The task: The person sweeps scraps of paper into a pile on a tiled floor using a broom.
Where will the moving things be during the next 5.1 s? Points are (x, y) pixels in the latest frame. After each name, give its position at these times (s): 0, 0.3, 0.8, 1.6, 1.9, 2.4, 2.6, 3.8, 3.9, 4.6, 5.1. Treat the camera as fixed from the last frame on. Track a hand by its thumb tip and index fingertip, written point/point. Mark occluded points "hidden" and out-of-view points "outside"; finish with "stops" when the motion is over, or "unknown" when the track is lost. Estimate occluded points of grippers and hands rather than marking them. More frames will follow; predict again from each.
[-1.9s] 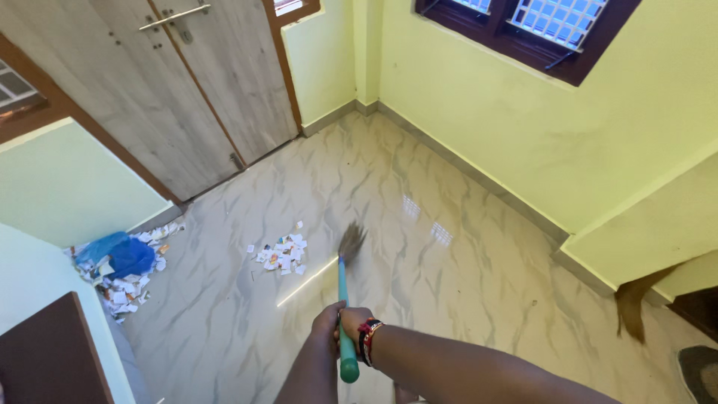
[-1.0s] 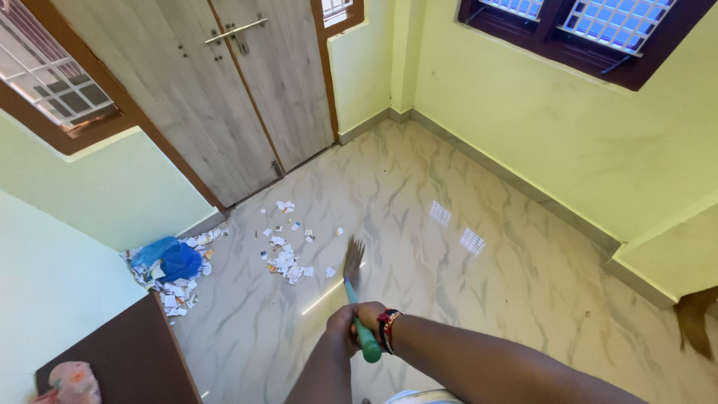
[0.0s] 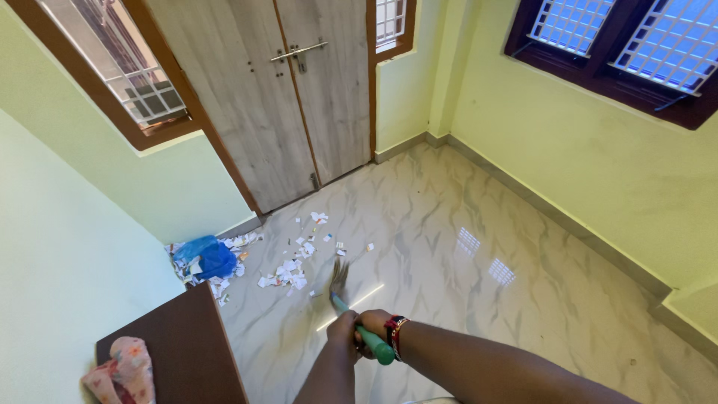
grass broom with green handle: (342, 307) (308, 304) (345, 281) (382, 260) (380, 236) (368, 242) (366, 227) (332, 236) (323, 246) (301, 251) (264, 250)
heap of paper scraps: (292, 269) (288, 264) (292, 263) (317, 240) (314, 235) (316, 230) (319, 233) (289, 241) (284, 243) (265, 252) (243, 255)
left hand: (355, 315)/(358, 320) (329, 312)/(335, 319) (354, 291)/(358, 298) (406, 268)/(408, 275) (402, 250)/(405, 257) (389, 245)/(394, 253) (387, 236)/(393, 244) (344, 248)/(348, 254) (336, 254)/(340, 261) (312, 260)/(317, 267) (288, 259)/(280, 267)
right hand: (355, 320)/(354, 329) (336, 320)/(338, 331) (357, 302)/(356, 317) (410, 272)/(415, 279) (408, 251)/(412, 260) (397, 247)/(402, 254) (398, 239)/(401, 249) (346, 248)/(347, 257) (338, 253)/(340, 260) (313, 260)/(314, 270) (295, 261)/(298, 272)

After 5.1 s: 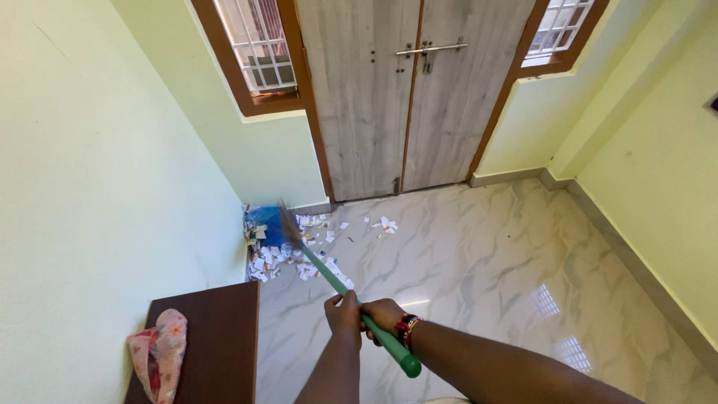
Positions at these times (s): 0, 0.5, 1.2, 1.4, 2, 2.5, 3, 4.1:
grass broom with green handle: (331, 278) (358, 298) (408, 251) (430, 239) (438, 236) (385, 227) (407, 243) (379, 218)
heap of paper scraps: (309, 263) (308, 259) (328, 255) (329, 248) (329, 248) (329, 230) (320, 228) (304, 220)
left hand: (353, 294)/(342, 296) (372, 308)/(377, 318) (419, 265)/(421, 272) (436, 255)/(443, 263) (444, 254)/(445, 261) (405, 240)/(411, 250) (411, 256)/(416, 263) (386, 230)/(390, 232)
right hand: (361, 306)/(362, 321) (379, 315)/(379, 328) (428, 270)/(433, 280) (443, 262)/(449, 272) (446, 255)/(449, 262) (416, 246)/(422, 254) (414, 255)/(413, 261) (391, 231)/(390, 237)

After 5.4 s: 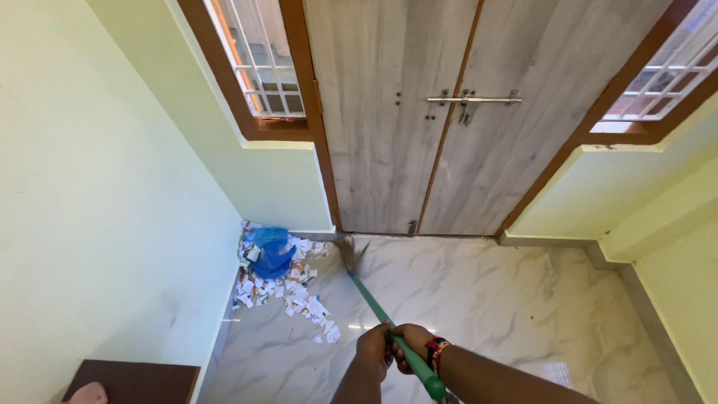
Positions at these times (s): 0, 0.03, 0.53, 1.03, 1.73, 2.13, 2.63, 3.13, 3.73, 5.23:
grass broom with green handle: (374, 305) (373, 309) (340, 301) (355, 300) (336, 311) (344, 320) (375, 312) (383, 287) (369, 263) (396, 216)
heap of paper scraps: (292, 291) (292, 292) (303, 289) (313, 286) (312, 276) (324, 267) (326, 254) (327, 251) (325, 236) (317, 232)
dark blue plastic bag: (273, 259) (273, 259) (263, 261) (276, 267) (282, 281) (300, 295) (309, 274) (303, 283) (273, 255) (281, 282)
left hand: (386, 322)/(389, 330) (385, 323)/(388, 330) (369, 318)/(378, 326) (377, 315)/(387, 317) (358, 314)/(372, 316) (363, 314)/(376, 314) (390, 300)/(401, 296) (392, 279)/(405, 278) (381, 252)/(393, 253) (408, 218)/(417, 219)
right hand: (392, 330)/(391, 340) (390, 330)/(390, 340) (385, 329)/(390, 342) (398, 323)/(407, 342) (386, 324)/(399, 340) (392, 316)/(407, 326) (420, 293)/(437, 297) (417, 272)/(428, 279) (407, 242)/(420, 245) (427, 213)/(441, 219)

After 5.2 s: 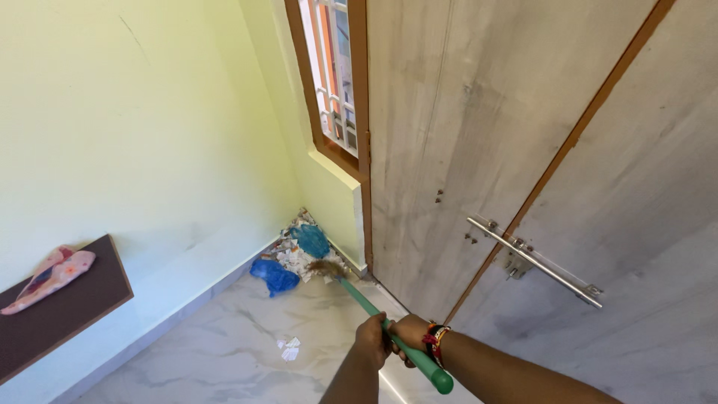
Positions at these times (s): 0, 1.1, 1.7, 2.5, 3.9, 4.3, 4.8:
grass broom with green handle: (363, 302) (294, 316) (303, 375) (334, 334) (267, 325) (279, 324) (317, 286)
heap of paper scraps: (301, 260) (298, 266) (298, 266) (315, 263) (286, 267) (286, 265) (272, 267)
dark blue plastic bag: (274, 275) (274, 275) (274, 275) (274, 275) (274, 275) (255, 274) (283, 238)
left hand: (381, 313)/(388, 321) (323, 327)/(327, 333) (338, 364)/(343, 369) (363, 332)/(371, 340) (307, 328)/(313, 334) (304, 328)/(309, 341) (336, 307)/(339, 308)
right hand: (387, 325)/(392, 342) (327, 346)/(331, 361) (346, 373)/(352, 388) (383, 346)/(388, 363) (314, 347)/(315, 363) (303, 341)/(304, 355) (331, 334)/(335, 350)

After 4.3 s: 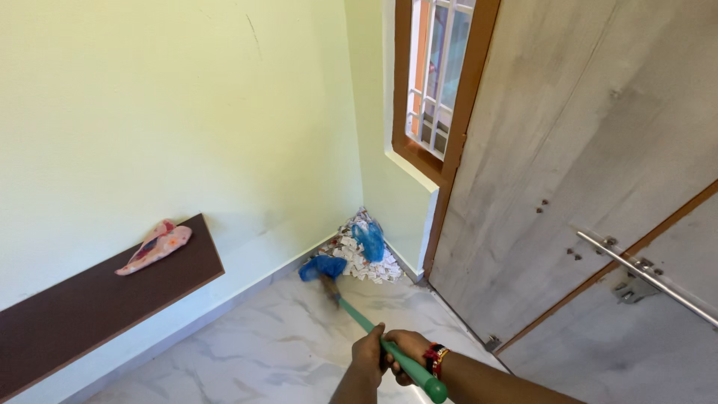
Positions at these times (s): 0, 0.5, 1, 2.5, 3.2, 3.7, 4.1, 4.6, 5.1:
grass broom with green handle: (359, 318) (401, 284) (408, 290) (213, 391) outside outside outside outside outside
dark blue plastic bag: (323, 267) (353, 234) (335, 247) stops
left hand: (381, 324)/(385, 338) (419, 307)/(419, 308) (426, 304)/(430, 310) (226, 382)/outside outside outside outside outside outside
right hand: (385, 338)/(388, 351) (417, 333)/(423, 350) (436, 326)/(442, 348) outside outside outside outside outside outside

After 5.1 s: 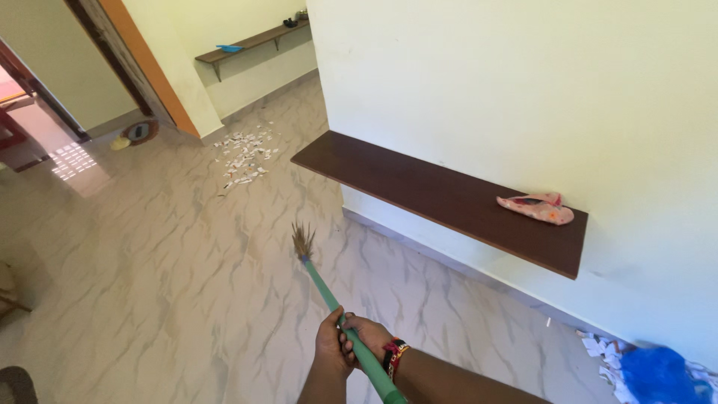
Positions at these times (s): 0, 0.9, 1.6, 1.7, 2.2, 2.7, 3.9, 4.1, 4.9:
grass broom with green handle: (326, 295) (302, 247) (241, 224) (236, 222) (227, 206) (221, 193) (194, 149) (196, 145) (202, 120)
left hand: (337, 306)/(345, 320) (311, 255)/(318, 266) (251, 233)/(260, 242) (246, 230)/(260, 236) (237, 212)/(252, 217) (233, 199)/(244, 203) (206, 158)/(208, 161) (208, 154)/(210, 157) (210, 129)/(212, 132)
right hand: (343, 320)/(343, 321) (318, 266)/(316, 268) (253, 242)/(254, 250) (245, 241)/(248, 248) (234, 222)/(238, 227) (232, 206)/(235, 207) (200, 163)/(200, 167) (202, 157)/(201, 161) (206, 133)/(204, 137)

